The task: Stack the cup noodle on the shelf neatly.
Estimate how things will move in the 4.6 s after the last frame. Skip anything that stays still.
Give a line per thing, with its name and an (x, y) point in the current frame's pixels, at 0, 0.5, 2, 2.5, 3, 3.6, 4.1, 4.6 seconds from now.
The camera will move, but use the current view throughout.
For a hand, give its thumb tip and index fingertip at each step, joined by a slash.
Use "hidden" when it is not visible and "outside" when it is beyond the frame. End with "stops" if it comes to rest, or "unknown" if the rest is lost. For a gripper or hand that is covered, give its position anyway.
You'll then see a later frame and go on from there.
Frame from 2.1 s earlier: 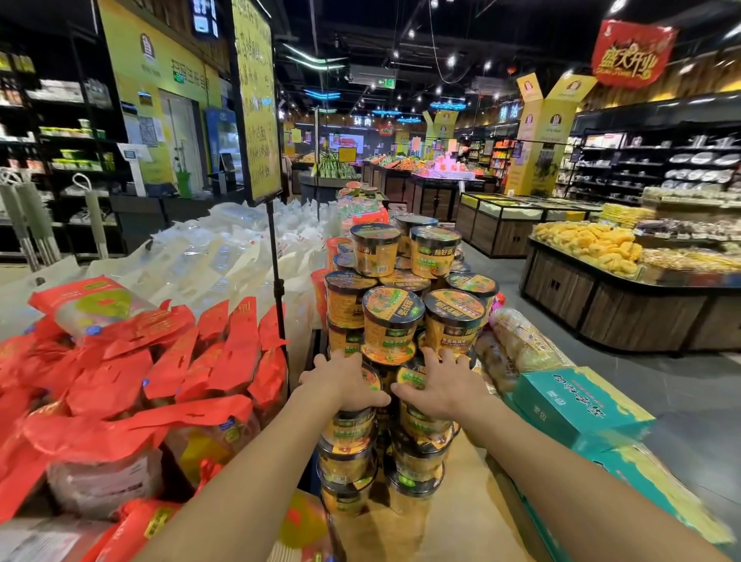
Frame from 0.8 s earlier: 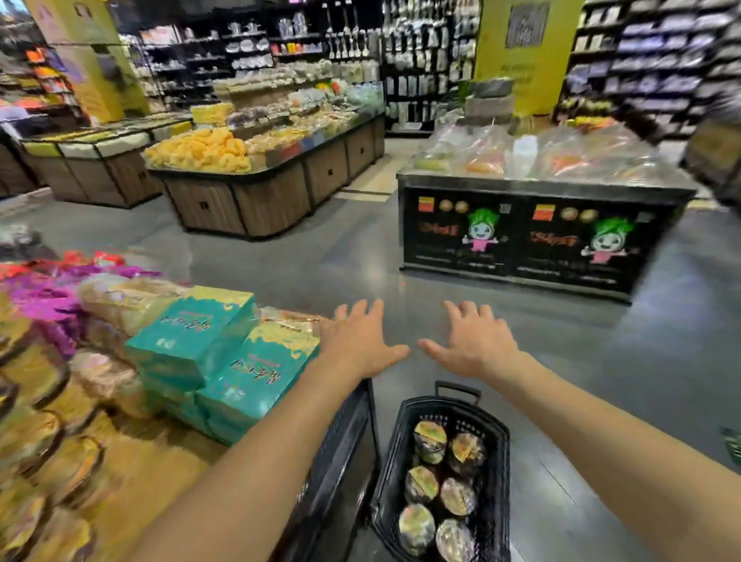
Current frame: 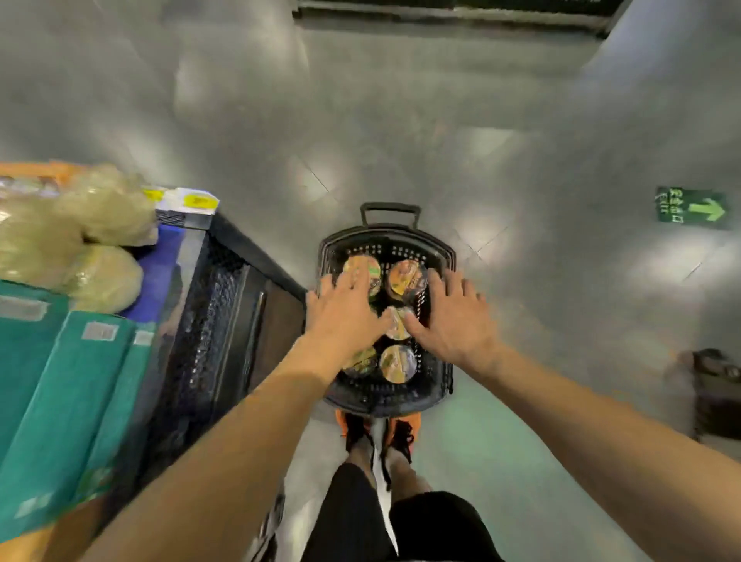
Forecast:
yellow cup noodle with dark lid: (360, 362) (360, 362) (358, 300) (317, 157) outside hidden hidden hidden
yellow cup noodle with dark lid: (397, 364) (397, 364) (403, 297) (430, 147) outside hidden hidden hidden
left hand: (390, 310)/(363, 263) (377, 353)/(367, 324) (379, 324)/(360, 266) (361, 208)/(316, 82) (266, 15)/outside unknown
right hand: (403, 311)/(433, 268) (382, 359)/(405, 330) (381, 320)/(410, 261) (384, 197)/(441, 88) outside unknown

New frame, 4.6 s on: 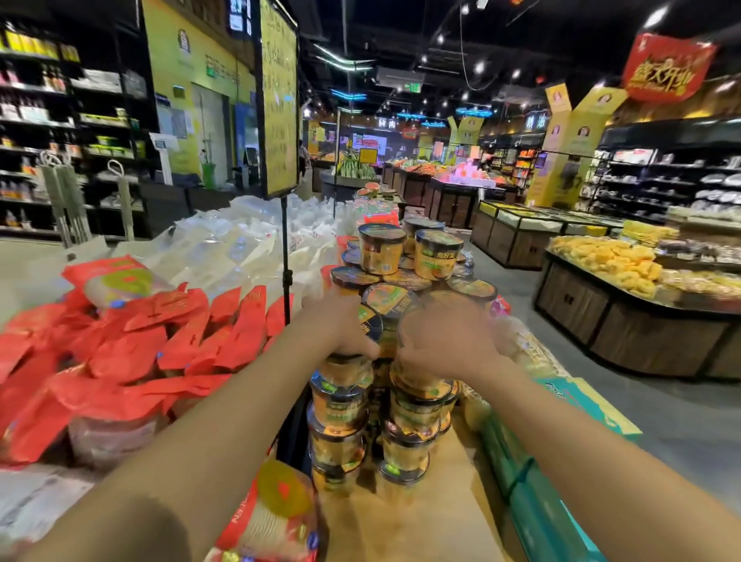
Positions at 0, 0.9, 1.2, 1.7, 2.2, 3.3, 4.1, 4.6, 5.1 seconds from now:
yellow cup noodle with dark lid: (348, 345) (347, 361) (343, 346) stops
left hand: (380, 354)/(355, 303) (405, 342)/(372, 300) (469, 344)/(445, 296) outside/(703, 367) outside outside outside outside outside
right hand: (397, 348)/(430, 303) (400, 332)/(436, 304) (473, 344)/(510, 318) outside outside outside outside outside outside

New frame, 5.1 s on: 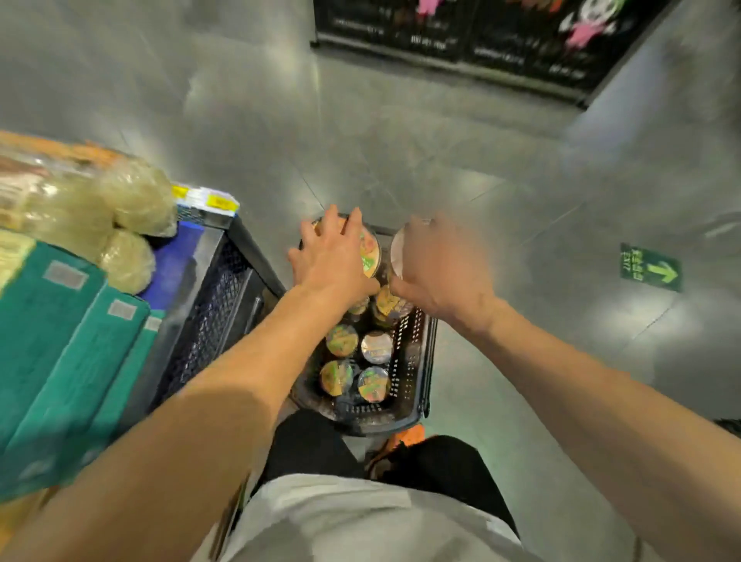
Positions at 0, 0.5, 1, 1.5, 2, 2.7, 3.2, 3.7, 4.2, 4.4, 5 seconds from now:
yellow cup noodle with green label: (352, 253) (380, 89) hidden hidden hidden outside outside outside stops
yellow cup noodle with brown label: (417, 255) (530, 73) hidden hidden hidden outside outside outside stops
left hand: (382, 286)/(355, 209) (459, 99)/outside unknown
right hand: (386, 279)/(416, 217) (493, 67)/outside unknown

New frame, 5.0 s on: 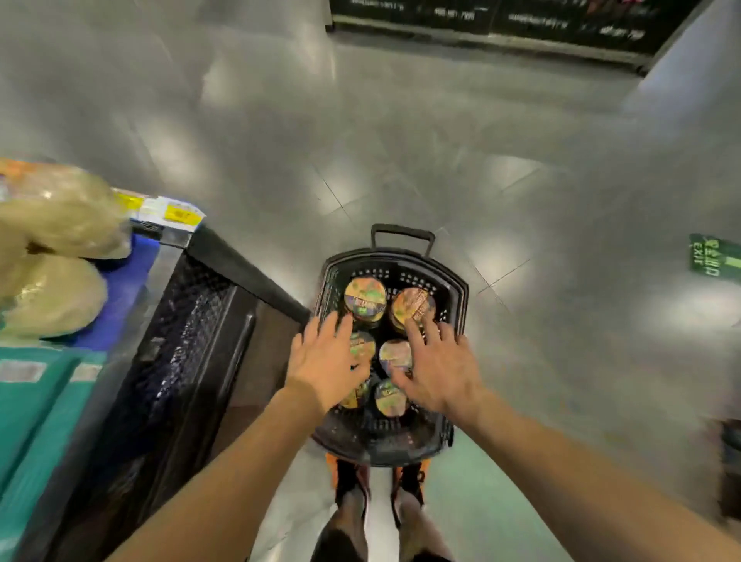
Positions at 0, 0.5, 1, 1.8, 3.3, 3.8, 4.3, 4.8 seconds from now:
left hand: (369, 354)/(346, 309) (371, 363)/(358, 331) (375, 361)/(363, 324) (370, 367)/(355, 319) unknown
right hand: (386, 361)/(411, 312) (379, 370)/(400, 341) (377, 366)/(393, 336) (379, 364)/(395, 324) unknown

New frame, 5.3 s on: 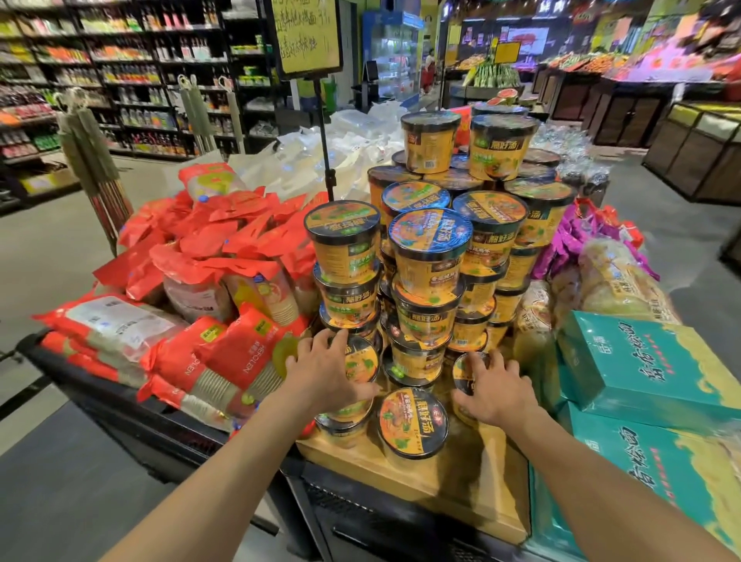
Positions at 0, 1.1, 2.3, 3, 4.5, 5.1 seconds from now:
yellow cup noodle with green label: (348, 375) (336, 401) stops
yellow cup noodle with brown label: (476, 382) (481, 399) stops
left hand: (380, 383)/(341, 325) (525, 540)/(519, 422) outside outside outside outside
right hand: (449, 387)/(473, 344) (548, 552)/(645, 508) outside outside outside outside

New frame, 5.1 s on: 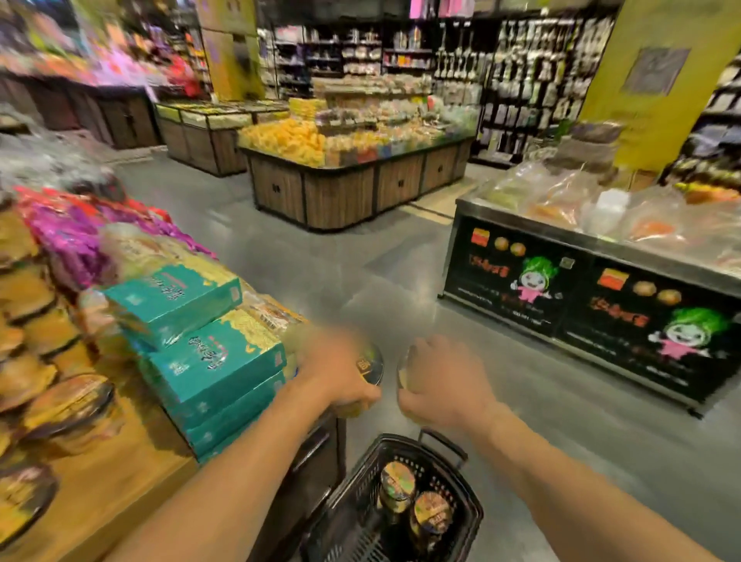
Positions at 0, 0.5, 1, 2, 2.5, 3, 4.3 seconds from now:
yellow cup noodle with dark lid: (354, 377) (177, 450) outside outside outside outside hidden
yellow cup noodle with dark green lid: (423, 380) (278, 398) (84, 432) (30, 377) (33, 379) (22, 385) hidden
left hand: (380, 392)/(356, 325) (225, 446)/(169, 371) outside outside outside outside (402, 437)/(389, 386)
right hand: (394, 388)/(416, 340) (238, 418)/(255, 341) (16, 471)/(58, 367) outside outside/(9, 338) outside/(10, 326) (419, 441)/(450, 415)

